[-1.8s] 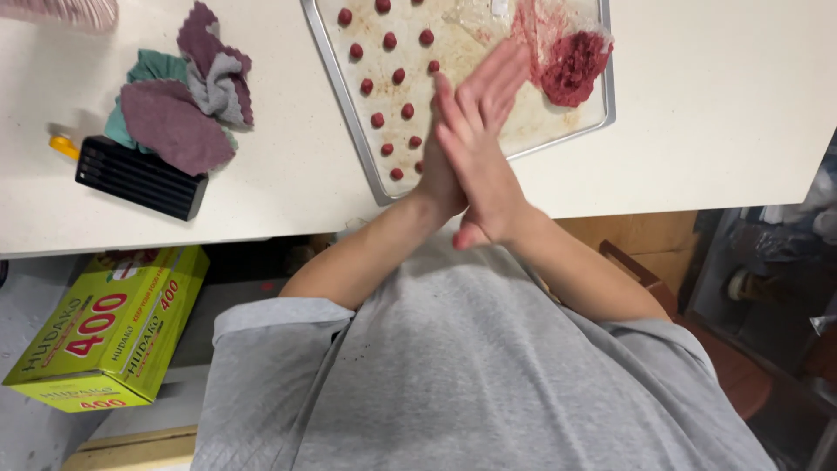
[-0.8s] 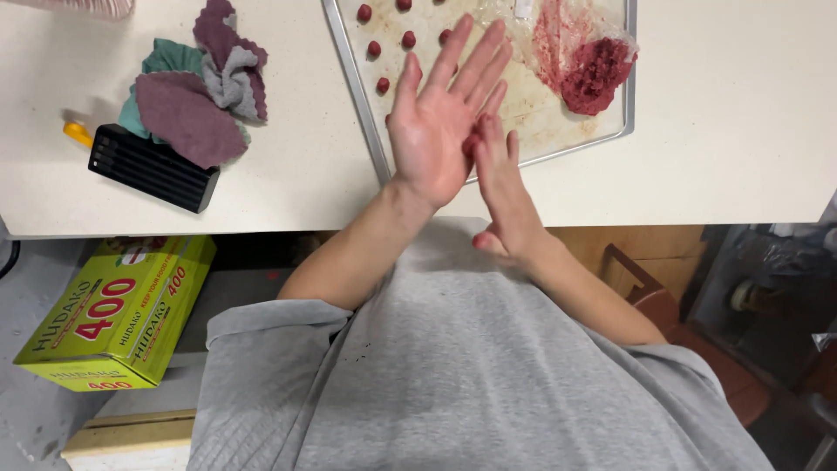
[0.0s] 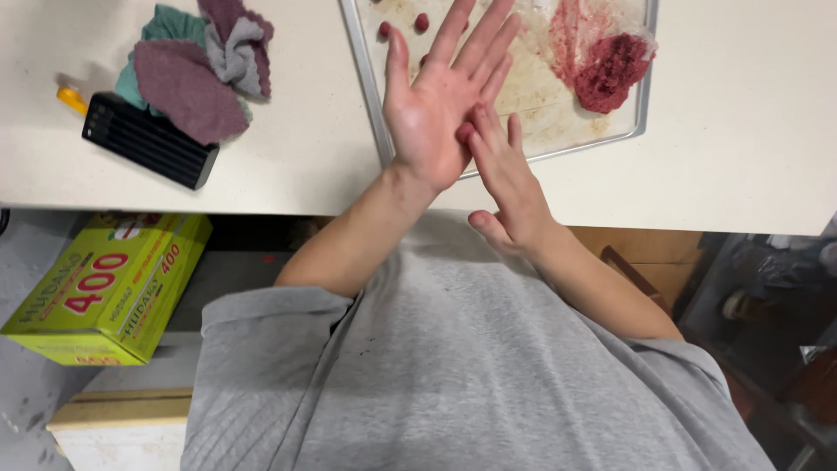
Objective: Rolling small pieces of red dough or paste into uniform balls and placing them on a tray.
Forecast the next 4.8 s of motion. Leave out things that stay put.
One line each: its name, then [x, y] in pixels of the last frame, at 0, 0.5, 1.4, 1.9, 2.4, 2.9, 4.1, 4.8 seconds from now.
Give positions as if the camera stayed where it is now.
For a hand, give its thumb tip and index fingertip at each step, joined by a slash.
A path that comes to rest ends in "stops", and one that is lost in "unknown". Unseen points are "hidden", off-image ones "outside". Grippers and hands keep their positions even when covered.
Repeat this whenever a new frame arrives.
small red dough ball: hidden hidden hidden hidden hidden hidden [557, 82] [591, 87]
left hand: [391, 34]/[470, 7] [385, 55]/[452, 32] [291, 98]/[342, 57] [285, 101]/[338, 60] [293, 96]/[348, 61] [284, 102]/[339, 60] [370, 103]/[429, 85] [343, 87]/[404, 65]
right hand: [472, 213]/[472, 129] [461, 152]/[471, 115] [470, 143]/[470, 125] [524, 124]/[534, 107] [610, 99]/[619, 84] [626, 90]/[626, 91] [554, 82]/[554, 75] [602, 95]/[608, 89]

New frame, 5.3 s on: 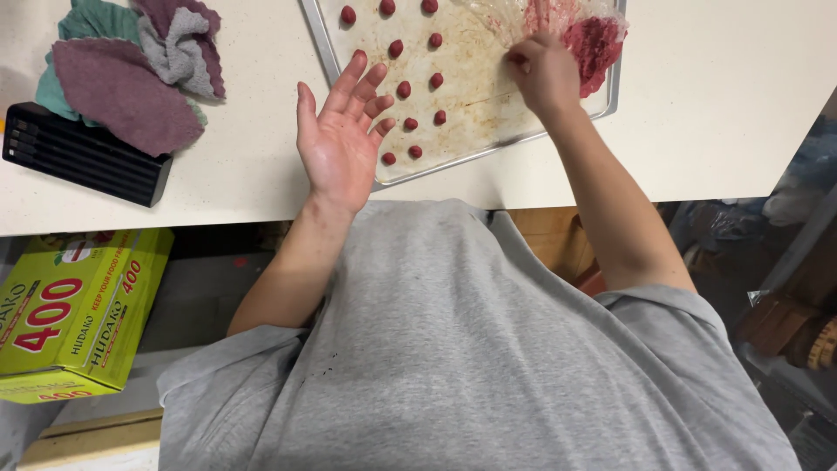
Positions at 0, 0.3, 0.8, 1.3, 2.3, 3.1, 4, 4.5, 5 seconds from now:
small red dough ball: [518, 59] [512, 65] [474, 177] [509, 204] [540, 203] [553, 165] [474, 141] [566, 174] [555, 187]
left hand: [302, 87]/[366, 55] [331, 79]/[394, 53] [456, 112]/[521, 98] [492, 145]/[544, 121] [504, 118]/[588, 95] [555, 111]/[564, 79] [457, 97]/[488, 81] [522, 110]/[585, 87] [499, 105]/[579, 75]
right hand: [508, 61]/[512, 52] [518, 70]/[514, 64] [479, 191]/[480, 178] [569, 233]/[549, 164] [617, 258]/[622, 169] [554, 170]/[571, 158] [572, 89]/[585, 81] [611, 244]/[588, 147] [519, 323]/[524, 216]

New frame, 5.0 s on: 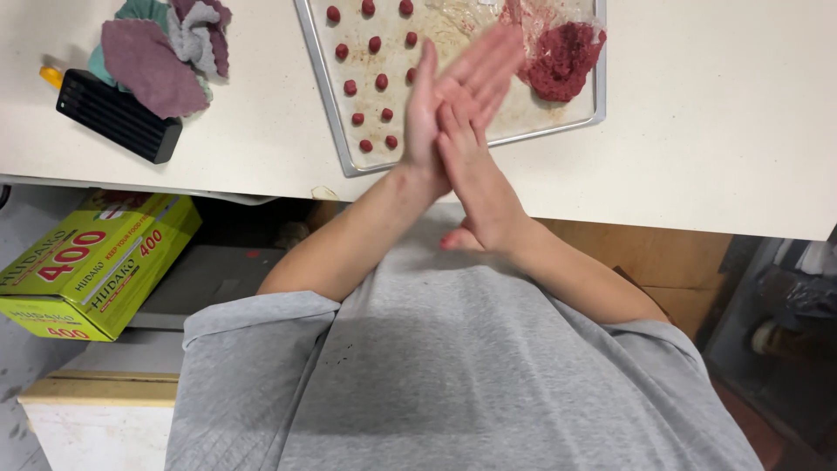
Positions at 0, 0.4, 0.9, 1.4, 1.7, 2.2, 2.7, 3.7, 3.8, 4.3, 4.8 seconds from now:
small red dough ball: [481, 119] [469, 128] hidden hidden hidden hidden hidden hidden [425, 169] [456, 144] [429, 139]
left hand: [429, 46]/[505, 27] [399, 44]/[481, 23] [449, 68]/[514, 57] [435, 62]/[494, 38] [400, 32]/[469, 13] [391, 59]/[468, 32] [406, 80]/[479, 62] [390, 102]/[452, 80] [391, 100]/[454, 79] [369, 100]/[425, 79] [291, 122]/[338, 86]
right hand: [442, 245]/[441, 132] [453, 223]/[471, 132] [513, 208]/[517, 131] [433, 233]/[433, 113] [436, 189]/[428, 70] [416, 226]/[399, 111] [413, 215]/[406, 127] [431, 188]/[414, 140] [435, 187]/[420, 147] [462, 152]/[469, 120] [434, 150]/[431, 124]

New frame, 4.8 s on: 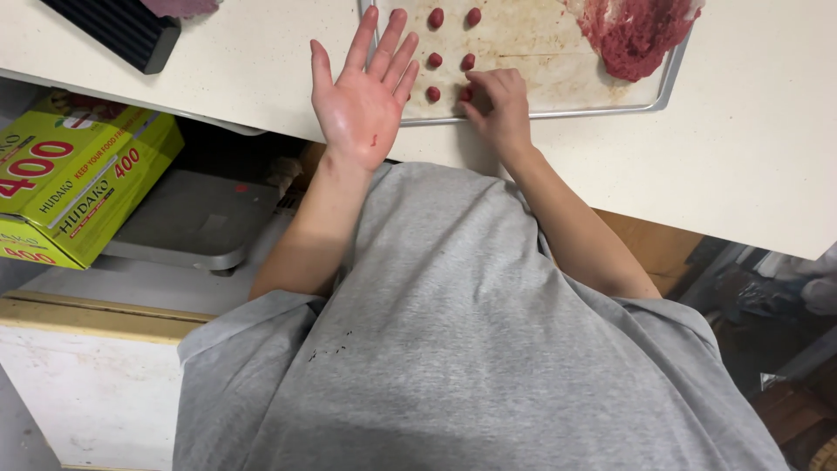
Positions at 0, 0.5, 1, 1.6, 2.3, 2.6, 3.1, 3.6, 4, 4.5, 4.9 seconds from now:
small piece of red dough: hidden hidden hidden hidden hidden hidden hidden hidden [646, 66] [521, 142] [470, 142]
left hand: [312, 42]/[378, 6] [313, 41]/[374, 6] [322, 37]/[385, 4] [314, 36]/[376, 3] [417, 31]/[486, 16] [442, 22]/[520, 11] [412, 40]/[478, 35] [425, 50]/[483, 37] [437, 47]/[495, 27] [516, 36]/[593, 41] [462, 35]/[544, 43]
right hand: [465, 107]/[470, 75] [489, 87]/[496, 77] [501, 108]/[499, 101] [479, 92]/[470, 84] [484, 116]/[489, 103] [477, 132]/[477, 117] [590, 106]/[598, 90] [654, 87]/[646, 80] [642, 79]/[643, 64] [526, 151]/[530, 134] [485, 157]/[477, 139]

